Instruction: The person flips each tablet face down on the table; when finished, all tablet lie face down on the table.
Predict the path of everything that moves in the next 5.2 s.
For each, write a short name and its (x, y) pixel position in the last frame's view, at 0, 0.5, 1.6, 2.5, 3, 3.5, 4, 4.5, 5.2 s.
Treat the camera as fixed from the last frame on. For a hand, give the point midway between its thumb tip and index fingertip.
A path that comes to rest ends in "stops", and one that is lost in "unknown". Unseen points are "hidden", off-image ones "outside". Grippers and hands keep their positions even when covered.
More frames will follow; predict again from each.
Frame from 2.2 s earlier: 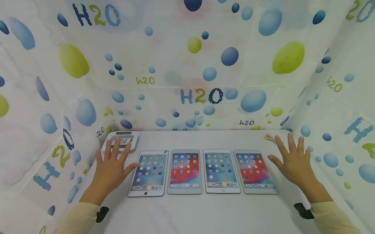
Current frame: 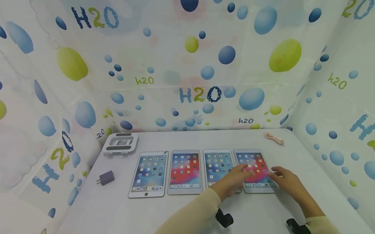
gold tablet with red wallpaper: (255, 170) (255, 170) (248, 162) (241, 158) (248, 163) (255, 166) (254, 167) (255, 169) (256, 170)
left hand: (247, 169) (248, 169) (245, 162) (239, 163) (242, 167) (243, 173) (242, 171) (240, 171) (211, 170)
right hand: (265, 171) (268, 169) (247, 164) (241, 165) (250, 166) (257, 166) (256, 167) (256, 170) (238, 169)

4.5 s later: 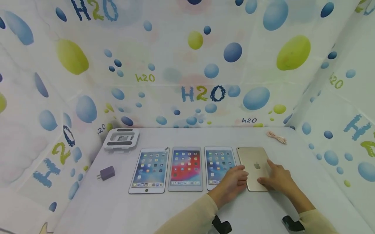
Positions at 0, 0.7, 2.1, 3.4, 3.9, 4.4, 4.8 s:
gold tablet with blue wallpaper: (222, 168) (222, 168) (222, 164) (212, 157) (219, 160) (222, 164) (222, 166)
left hand: (242, 169) (212, 168) (209, 166) (210, 159) (210, 160) (211, 170) (209, 173)
right hand: (258, 169) (239, 168) (230, 164) (210, 163) (217, 165) (220, 169) (223, 171)

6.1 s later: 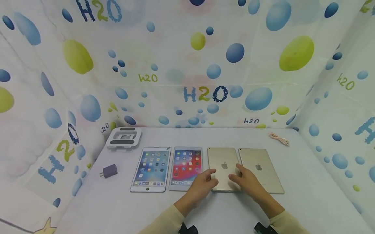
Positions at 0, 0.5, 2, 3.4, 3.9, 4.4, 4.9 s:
gold tablet with red wallpaper: (187, 168) (187, 168) (187, 169) (187, 167) (182, 161) (183, 160) (186, 156)
left hand: (212, 175) (213, 177) (172, 171) (173, 171) (174, 166) (178, 166) (176, 162)
right hand: (228, 170) (230, 169) (197, 170) (195, 163) (181, 165) (178, 164) (182, 165)

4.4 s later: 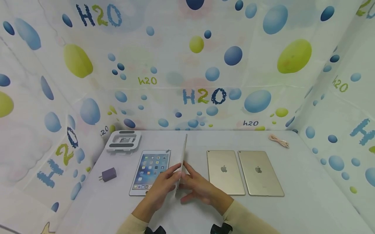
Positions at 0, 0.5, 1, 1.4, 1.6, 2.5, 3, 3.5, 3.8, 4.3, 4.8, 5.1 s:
gold tablet with red wallpaper: (182, 162) (185, 158) (188, 163) (189, 168) (189, 169) (190, 172) stops
left hand: (178, 168) (176, 164) (170, 173) (171, 179) (171, 179) (173, 185) (173, 184) (151, 181) (135, 183) (135, 181) (139, 178) (143, 176)
right hand: (177, 166) (182, 167) (196, 168) (199, 170) (199, 171) (198, 171) (198, 171) (177, 172) (166, 174) (160, 173) (160, 173) (151, 171)

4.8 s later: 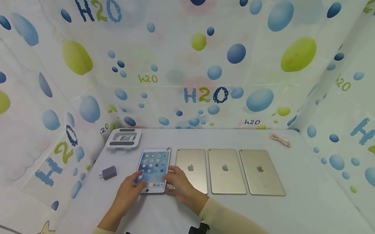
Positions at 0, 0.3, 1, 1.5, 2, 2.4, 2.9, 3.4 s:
gold tablet with blue wallpaper and black home button: (153, 170) (152, 165) (148, 161) (151, 161) (158, 161) (155, 164) (155, 169) (155, 170)
left hand: (140, 177) (144, 175) (143, 165) (140, 166) (138, 164) (133, 174) (132, 180) (132, 180)
right hand: (161, 172) (152, 170) (145, 168) (142, 172) (154, 169) (161, 164) stops

